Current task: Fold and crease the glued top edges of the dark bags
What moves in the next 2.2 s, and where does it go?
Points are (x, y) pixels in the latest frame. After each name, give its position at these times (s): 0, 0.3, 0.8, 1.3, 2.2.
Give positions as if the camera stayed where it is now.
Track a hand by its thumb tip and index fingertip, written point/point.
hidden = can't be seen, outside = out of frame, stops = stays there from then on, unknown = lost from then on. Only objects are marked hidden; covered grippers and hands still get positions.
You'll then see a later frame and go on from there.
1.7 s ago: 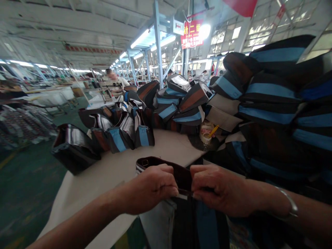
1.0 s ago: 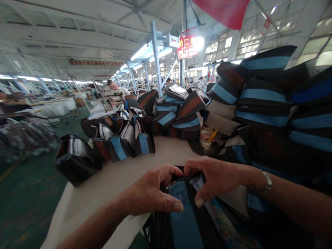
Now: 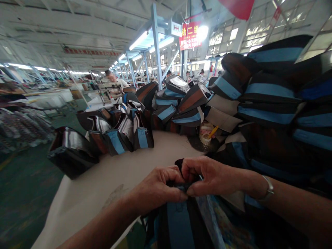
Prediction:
dark bag with blue side stripes: (179, 218) (179, 217) (179, 221) (185, 222) (186, 219)
left hand: (188, 202)/(186, 197) (187, 196)/(184, 197) (188, 192)/(185, 205) (189, 200)/(180, 212) (182, 190)/(168, 197)
right hand: (190, 200)/(188, 184) (191, 193)/(190, 188) (196, 193)/(193, 200) (196, 183)/(192, 188) (185, 196)/(199, 193)

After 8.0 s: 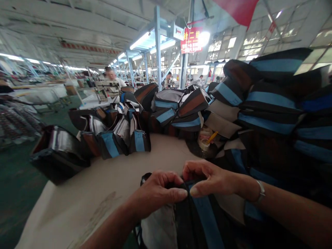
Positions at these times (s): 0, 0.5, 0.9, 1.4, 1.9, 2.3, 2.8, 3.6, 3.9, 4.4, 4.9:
dark bag with blue side stripes: (184, 218) (185, 215) (184, 217) (185, 216) (185, 217) (185, 222) (197, 228) (155, 240) outside outside outside
left hand: (186, 194)/(183, 194) (186, 195)/(183, 192) (184, 193)/(181, 194) (184, 193)/(183, 193) (182, 190)/(182, 197) (185, 188)/(186, 200) (192, 202)/(186, 216) (139, 201)/(138, 211) (158, 248)/(157, 228) (166, 242)/(164, 237) (166, 221)/(163, 232)
right hand: (192, 198)/(187, 184) (192, 191)/(189, 186) (190, 192)/(187, 185) (188, 187)/(187, 187) (190, 188)/(189, 188) (196, 194)/(194, 198) (200, 186)/(202, 193) (178, 216)/(174, 198) (165, 244)/(169, 226) (173, 245)/(174, 220) (174, 218)/(172, 216)

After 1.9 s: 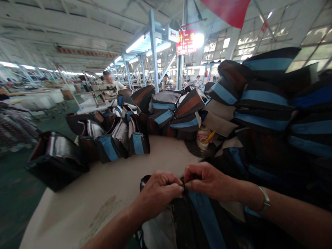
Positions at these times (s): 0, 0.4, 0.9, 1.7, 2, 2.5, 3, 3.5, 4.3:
dark bag with blue side stripes: (184, 216) (184, 222) (195, 227) (154, 241) outside outside outside outside outside
left hand: (181, 190)/(181, 197) (183, 188)/(184, 200) (190, 201)/(184, 216) (137, 202)/(137, 213) (156, 248)/(156, 229) (165, 241)/(162, 237) (164, 222)/(161, 232) (167, 214)/(150, 240) (153, 198)/(157, 221)
right hand: (188, 188)/(187, 188) (194, 193)/(192, 198) (196, 185)/(199, 192) (176, 215)/(173, 199) (163, 243)/(167, 226) (171, 243)/(172, 220) (173, 218)/(171, 216) (182, 229)/(174, 229) (175, 216)/(191, 215)

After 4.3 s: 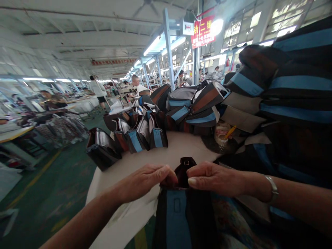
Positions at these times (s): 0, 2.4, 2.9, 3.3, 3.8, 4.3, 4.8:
dark bag with blue side stripes: (183, 213) (192, 206) (184, 183) (183, 185) (183, 194) (186, 200) (187, 201)
left hand: (172, 173)/(176, 190) (182, 195)/(178, 201) (175, 192)/(171, 194) (182, 197)/(182, 171) (159, 153)/(168, 160) (196, 182)/(187, 184) (190, 185)/(188, 184)
right hand: (189, 187)/(204, 191) (191, 197)/(193, 201) unknown

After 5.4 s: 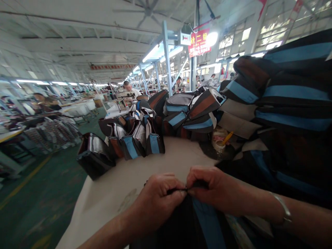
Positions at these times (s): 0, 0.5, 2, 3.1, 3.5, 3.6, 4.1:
dark bag with blue side stripes: (184, 221) (185, 231) (188, 226) (189, 224) stops
left hand: (184, 194)/(183, 205) (191, 201)/(183, 213) (189, 206)/(184, 210) (184, 202)/(184, 206) (187, 208)/(184, 208) (186, 207)/(184, 209) (183, 205)/(185, 212)
right hand: (192, 192)/(191, 192) (206, 201)/(203, 207) (196, 216)/(192, 200) (193, 206)/(190, 199) (193, 205)/(190, 199) (193, 202)/(190, 199) (190, 202)/(190, 196)

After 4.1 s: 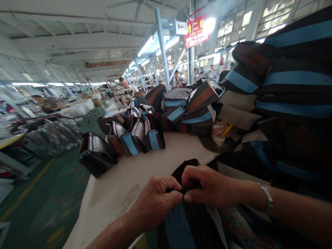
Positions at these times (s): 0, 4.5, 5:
dark bag with brown side stripes: (204, 96) (197, 61) (183, 163)
right hand: (187, 196)/(187, 190) (220, 28)/(217, 42) unknown

